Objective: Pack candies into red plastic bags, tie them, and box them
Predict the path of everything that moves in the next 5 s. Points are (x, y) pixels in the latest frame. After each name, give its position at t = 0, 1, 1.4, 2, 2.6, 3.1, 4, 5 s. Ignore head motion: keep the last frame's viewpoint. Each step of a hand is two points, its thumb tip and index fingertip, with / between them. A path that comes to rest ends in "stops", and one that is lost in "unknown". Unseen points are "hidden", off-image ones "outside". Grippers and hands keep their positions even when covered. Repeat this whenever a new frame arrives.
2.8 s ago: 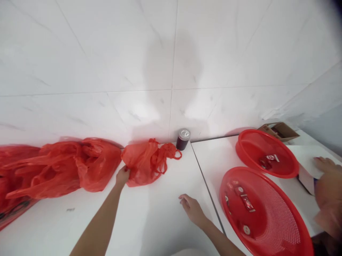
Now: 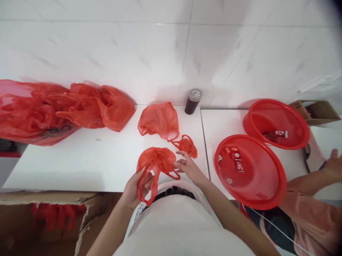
red plastic bag with handles: (157, 162) (156, 157) (161, 151) (154, 160) (157, 173) (168, 170) (171, 173) (172, 171)
round red plastic basket: (250, 171) (250, 171) (250, 171) (250, 171) (249, 171) (225, 158) stops
handful of wrapped candies: (231, 152) (231, 152) (231, 152) (231, 152) (231, 152) (231, 152) (204, 148) (209, 146)
left hand: (149, 168)/(143, 182) (146, 168)/(142, 158) (145, 165)/(145, 164) (118, 156)/(123, 163) (138, 161)/(140, 159) (142, 159)/(144, 156) (150, 160)/(151, 158) (148, 159)/(150, 156)
right hand: (174, 164)/(175, 154) (175, 152)/(174, 152) (182, 148)/(180, 144) (179, 164)/(177, 166) (217, 171)/(220, 162) (214, 141)/(219, 137) (201, 149)/(200, 142) (206, 138)/(202, 141)

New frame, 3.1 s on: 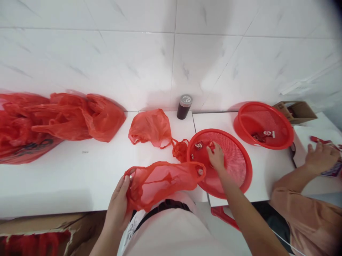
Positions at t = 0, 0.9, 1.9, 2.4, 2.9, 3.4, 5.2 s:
red plastic bag with handles: (162, 182) (165, 185) (166, 183) (160, 176) (154, 183) (150, 184) (147, 197)
handful of wrapped candies: (203, 146) (199, 153) (203, 151) (154, 176) (154, 176) (154, 176) hidden
few wrapped candies: (233, 169) (233, 169) (233, 169) (233, 169) (209, 161) (159, 181) hidden
left hand: (131, 175)/(134, 170) (141, 175)/(143, 171) (139, 173)/(141, 170) (145, 175)/(143, 169) (132, 192)/(123, 186) (127, 197)/(127, 195) unknown
right hand: (208, 147)/(212, 142) (195, 155)/(194, 148) (199, 145)/(196, 147) (194, 154)/(191, 150) (206, 156)/(207, 157) (161, 176)/(159, 165) (141, 203)/(127, 200)

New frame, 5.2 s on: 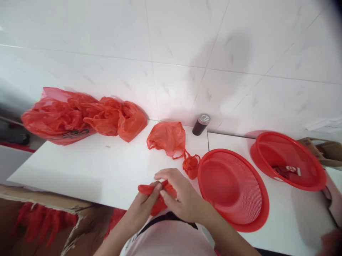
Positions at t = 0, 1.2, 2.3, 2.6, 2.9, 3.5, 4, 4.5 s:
red plastic bag with handles: (160, 197) (160, 187) (77, 171) stops
crumpled red plastic bag: (191, 165) (191, 165) (191, 165) (191, 165) (191, 163) (195, 163) (169, 181) (166, 184)
round red plastic basket: (234, 189) (234, 189) (234, 189) (233, 186) (243, 176) stops
right hand: (162, 195)/(154, 187) (183, 166)/(186, 175) (193, 183)/(192, 186) (196, 197)/(194, 194) (192, 175)/(191, 171) (191, 171)/(190, 166) (178, 185)/(176, 178) (174, 177)/(174, 178)

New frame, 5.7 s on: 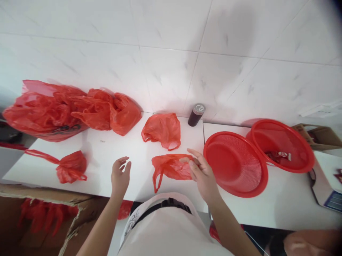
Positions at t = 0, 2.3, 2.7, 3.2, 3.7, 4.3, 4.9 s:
crumpled red plastic bag: (172, 167) (150, 178) (165, 173) (161, 169) (159, 163) stops
round red plastic basket: (281, 145) (184, 163) (211, 161) (216, 161) stops
handful of wrapped candies: (283, 155) (186, 153) (214, 152) (216, 150) (199, 155) (168, 165) (169, 169)
few wrapped candies: hidden (192, 169) (218, 169) stops
left hand: (134, 163)/(131, 160) (143, 175)/(148, 166) (150, 176)/(155, 164) (143, 176)/(148, 164) (144, 174)/(146, 161) (149, 176)/(152, 162) (148, 176)/(150, 162)
right hand: (190, 160)/(188, 150) (210, 194)/(206, 188) (208, 193)/(210, 183) (205, 159)/(207, 149) unknown

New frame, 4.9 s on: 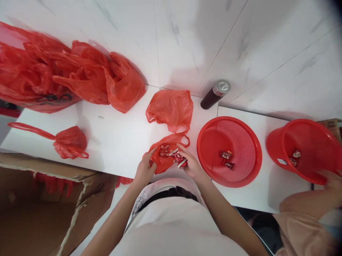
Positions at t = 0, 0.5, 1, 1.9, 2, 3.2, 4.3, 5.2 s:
crumpled red plastic bag: (166, 154) (164, 153) (163, 155) (165, 154) (165, 154) (162, 158) (159, 159) (138, 170)
handful of wrapped candies: (176, 156) (165, 153) (163, 153) (164, 153) (164, 153) (164, 153) (164, 153) (141, 165)
few wrapped candies: (228, 159) (228, 159) (228, 159) (223, 157) (223, 157) (175, 156) (165, 154) (156, 169)
small wrapped candy: hidden hidden hidden (230, 156) (230, 156) (230, 156) (223, 157) hidden
left hand: (154, 163)/(156, 148) (151, 165)/(153, 150) (148, 166)/(150, 151) (152, 165)/(152, 151) (153, 165)/(152, 151) (148, 166)/(147, 152) (145, 168)/(135, 156) (80, 185)/(90, 175)
right hand: (179, 152)/(177, 144) (167, 158)/(165, 148) (176, 147)/(172, 147) unknown

